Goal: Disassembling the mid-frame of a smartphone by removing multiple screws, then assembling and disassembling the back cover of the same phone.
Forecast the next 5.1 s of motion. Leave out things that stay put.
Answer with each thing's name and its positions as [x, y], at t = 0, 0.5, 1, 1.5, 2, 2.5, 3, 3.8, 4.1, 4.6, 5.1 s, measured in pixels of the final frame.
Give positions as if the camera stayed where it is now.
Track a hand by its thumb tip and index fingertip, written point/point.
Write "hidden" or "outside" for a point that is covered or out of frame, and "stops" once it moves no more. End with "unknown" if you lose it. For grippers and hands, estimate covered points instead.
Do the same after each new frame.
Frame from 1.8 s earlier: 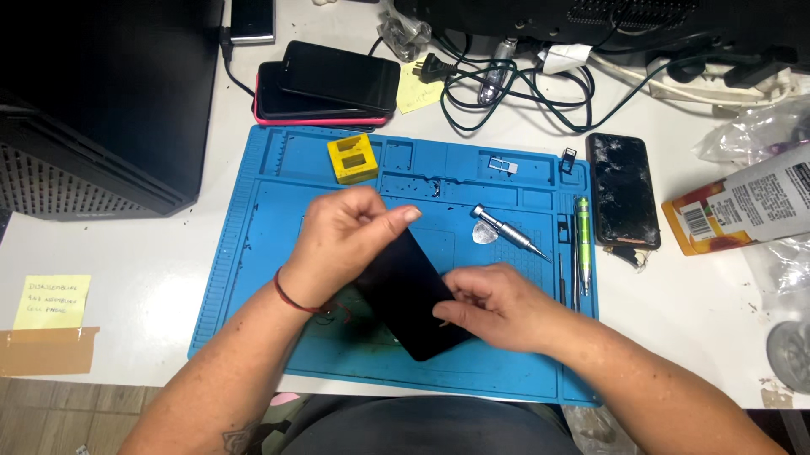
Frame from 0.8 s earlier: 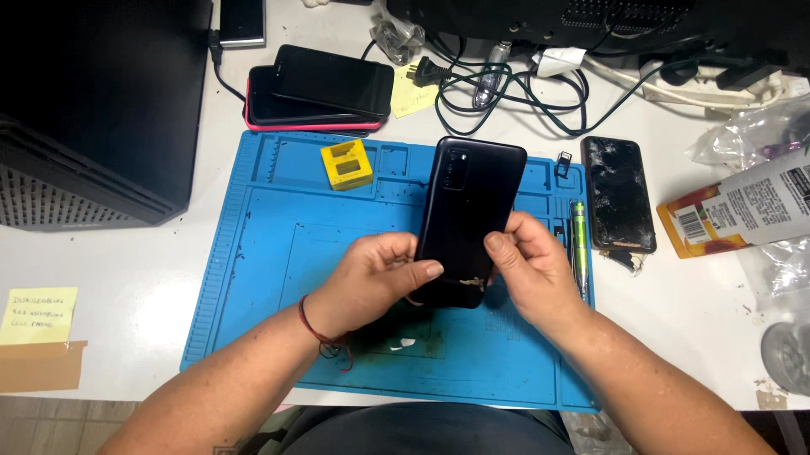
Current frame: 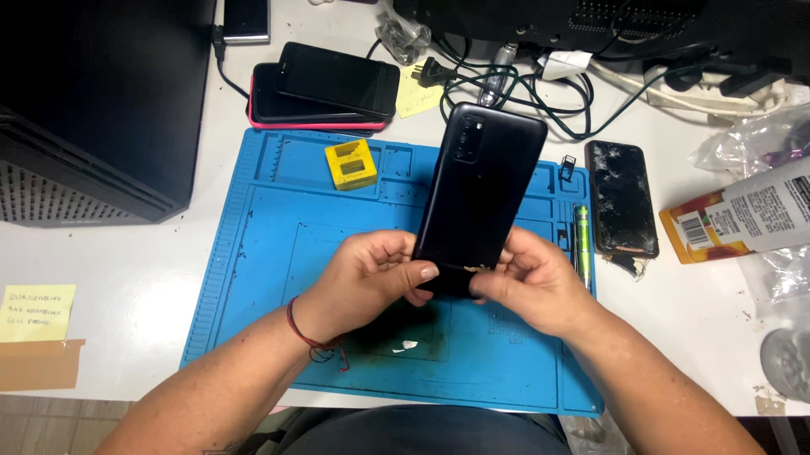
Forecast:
black smartphone: [478, 196] [441, 231] [443, 286] [451, 311] [457, 330] [456, 330] [452, 335] [422, 278] [418, 284] [425, 341] [425, 341]
left hand: [432, 269]/[435, 263] [405, 225]/[414, 222] [412, 240]/[421, 236] [431, 269]/[440, 259] [442, 279]/[445, 277] [443, 273]/[453, 265] [429, 262]/[444, 252] [394, 214]/[401, 193] [396, 229]/[401, 191] [276, 214]/[246, 143] [431, 310]/[425, 228]
right hand: [473, 282]/[469, 258] [471, 268]/[457, 268] [474, 275]/[467, 288] [493, 264]/[477, 281] [486, 269]/[474, 291] [483, 266]/[462, 288] [499, 272]/[454, 259] [439, 295]/[447, 229] [438, 297]/[449, 229] [611, 232]/[618, 157] [446, 350]/[452, 245]

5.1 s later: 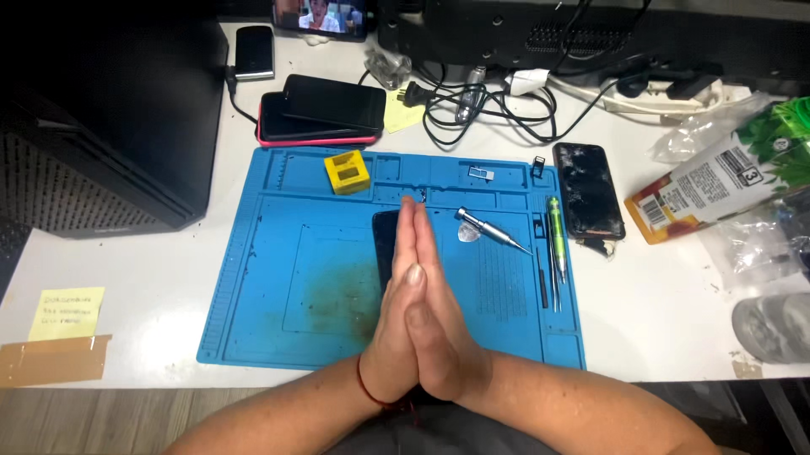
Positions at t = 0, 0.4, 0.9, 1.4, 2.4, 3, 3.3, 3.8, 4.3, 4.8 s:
black smartphone: [390, 259] [390, 259] [390, 259] [390, 259] [412, 239] [423, 231] [424, 238] [406, 250] stops
silver precision screwdriver: [491, 230] [491, 230] [491, 230] hidden hidden [468, 210] [489, 201] [474, 201] stops
left hand: [415, 261]/[409, 204] [256, 210]/[320, 173] [303, 223]/[293, 162] [381, 242]/[374, 196] [359, 245]/[389, 220] [384, 240]/[392, 222] [381, 241]/[392, 226] [372, 244]/[385, 238] [369, 246]/[383, 239] [367, 248]/[379, 242]
right hand: [428, 288]/[431, 211] [574, 217]/[506, 166] [481, 238]/[477, 184] [417, 278]/[424, 208] [444, 248]/[440, 210] [466, 239]/[463, 227] [467, 236]/[459, 226] [465, 232]/[458, 220] [469, 234]/[460, 214] [456, 241]/[444, 228]

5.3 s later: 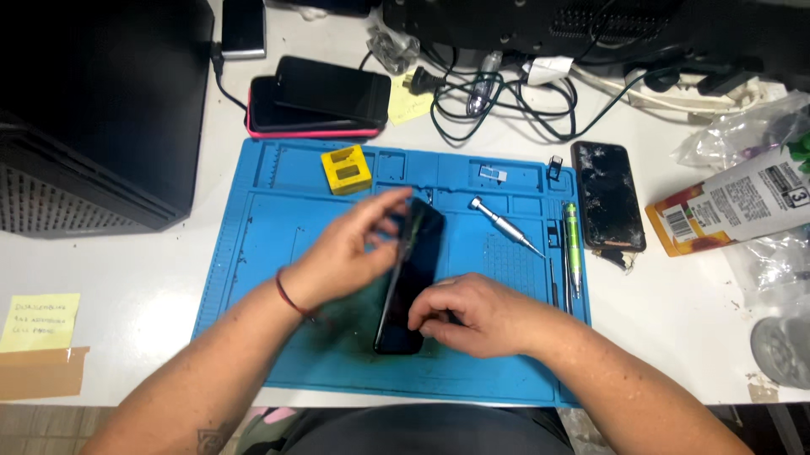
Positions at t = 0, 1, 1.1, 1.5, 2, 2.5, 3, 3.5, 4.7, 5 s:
black smartphone: [410, 276] [433, 249] [433, 248] [434, 248] [432, 249] stops
gray opening pick: hidden [466, 247] [464, 248] [466, 249] [463, 250] [460, 250] [455, 247] [449, 249] [425, 263] [430, 259]
left hand: [397, 245]/[411, 200] [387, 271]/[421, 242] [387, 271]/[421, 242] [385, 271]/[418, 242] [384, 273]/[416, 243] [386, 272]/[421, 246] [384, 272]/[421, 246] [389, 268]/[416, 252] [393, 277]/[415, 255] [394, 276]/[417, 254]
right hand: [421, 328]/[417, 328] [464, 265]/[462, 268] [462, 262]/[462, 267] [461, 260]/[463, 269] [461, 259]/[460, 269] [455, 258]/[456, 269] [452, 250]/[452, 260] [456, 243]/[453, 248] [426, 271]/[433, 284] [430, 265]/[435, 277]

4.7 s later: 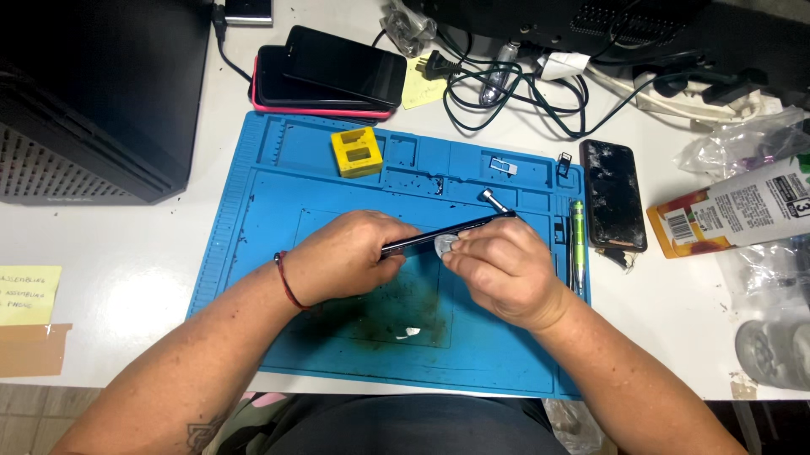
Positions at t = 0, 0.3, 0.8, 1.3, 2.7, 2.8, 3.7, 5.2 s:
black smartphone: [443, 233] [444, 233] [421, 242] [413, 242] [389, 245] [387, 243] [452, 246] [481, 236]
gray opening pick: [444, 245] [449, 242] hidden hidden hidden hidden [504, 241] hidden
left hand: [405, 260]/[427, 238] [406, 258]/[430, 237] [400, 263]/[416, 244] [384, 267]/[396, 255] [385, 267]/[392, 254] [396, 263]/[408, 248] [413, 271]/[439, 242] [474, 236]/[475, 243]
right hand: [446, 254]/[451, 267] [449, 248]/[452, 261] [428, 238]/[435, 243] [418, 237]/[422, 242] [397, 244]/[409, 248] [398, 243]/[407, 248] [504, 241]/[503, 251] [503, 237]/[515, 233]

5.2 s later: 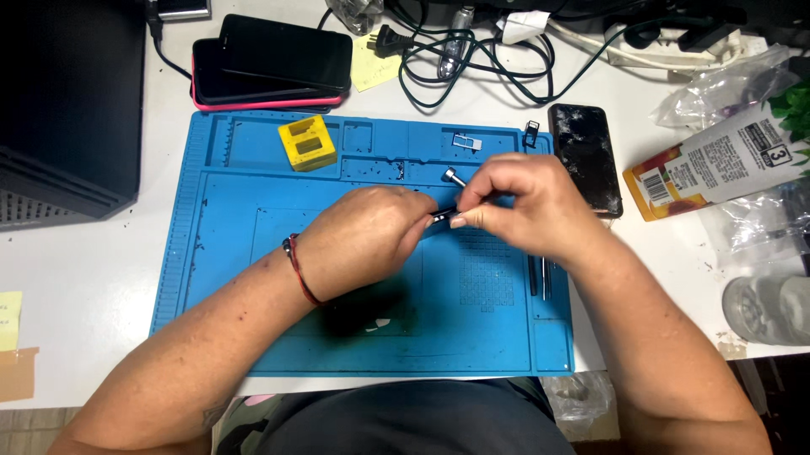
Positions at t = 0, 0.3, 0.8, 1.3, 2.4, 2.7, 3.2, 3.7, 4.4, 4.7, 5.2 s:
black smartphone: [433, 219] [442, 218] [445, 217] [442, 220] [440, 221] [393, 230] [384, 228] [367, 235] [370, 235] [364, 243] [346, 258]
gray opening pick: hidden [494, 211] [477, 222] [462, 225] hidden hidden [411, 231] [348, 260] [350, 257] [354, 258] hidden
left hand: [426, 218]/[430, 225] [424, 217]/[431, 221] [426, 218]/[431, 224] [426, 222]/[433, 224] [425, 219]/[426, 225] [377, 257]/[391, 225] [357, 251]/[360, 239] [355, 251]/[361, 237] [353, 252]/[362, 235] [357, 258]/[364, 241] [362, 263]/[365, 246]
right hand: [454, 217]/[464, 212] [491, 218]/[505, 218] [477, 226]/[488, 237] [462, 225]/[472, 240] [459, 212]/[471, 216] [459, 212]/[463, 216] [418, 237]/[421, 243] [348, 267]/[355, 268] [350, 263]/[362, 271] [354, 260]/[367, 268] [337, 262]/[356, 260]

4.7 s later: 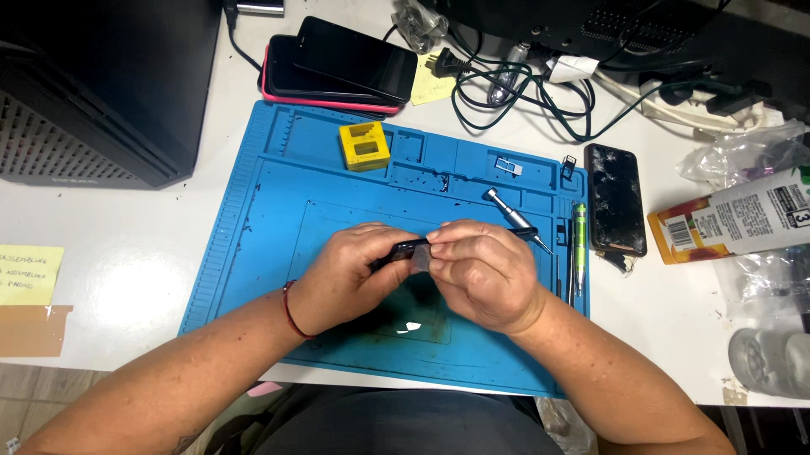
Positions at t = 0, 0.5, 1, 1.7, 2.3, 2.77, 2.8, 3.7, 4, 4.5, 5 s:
black smartphone: [428, 245] [409, 257] [403, 254] [447, 276] [446, 286] [442, 293] [442, 295] [427, 298] stops
gray opening pick: [421, 258] hidden hidden hidden hidden [465, 307] [463, 307] [453, 317] [450, 321] [431, 337] [420, 335]
left hand: [415, 259]/[425, 244] [418, 265]/[423, 249] [428, 264]/[420, 239] [448, 299]/[485, 259] [471, 346]/[488, 265] [472, 345]/[486, 272] [472, 345]/[486, 273] [459, 352]/[472, 271] [444, 342]/[476, 270] [443, 350]/[479, 273] [448, 340]/[477, 273]
right hand: [422, 260]/[432, 270] [408, 259]/[428, 260] [437, 255]/[442, 246] [499, 278]/[510, 267] [506, 282]/[510, 272] [484, 321]/[473, 310] [482, 321]/[472, 312] [439, 318]/[456, 304] [455, 327]/[459, 312] [448, 350]/[439, 346] [437, 329]/[428, 341]

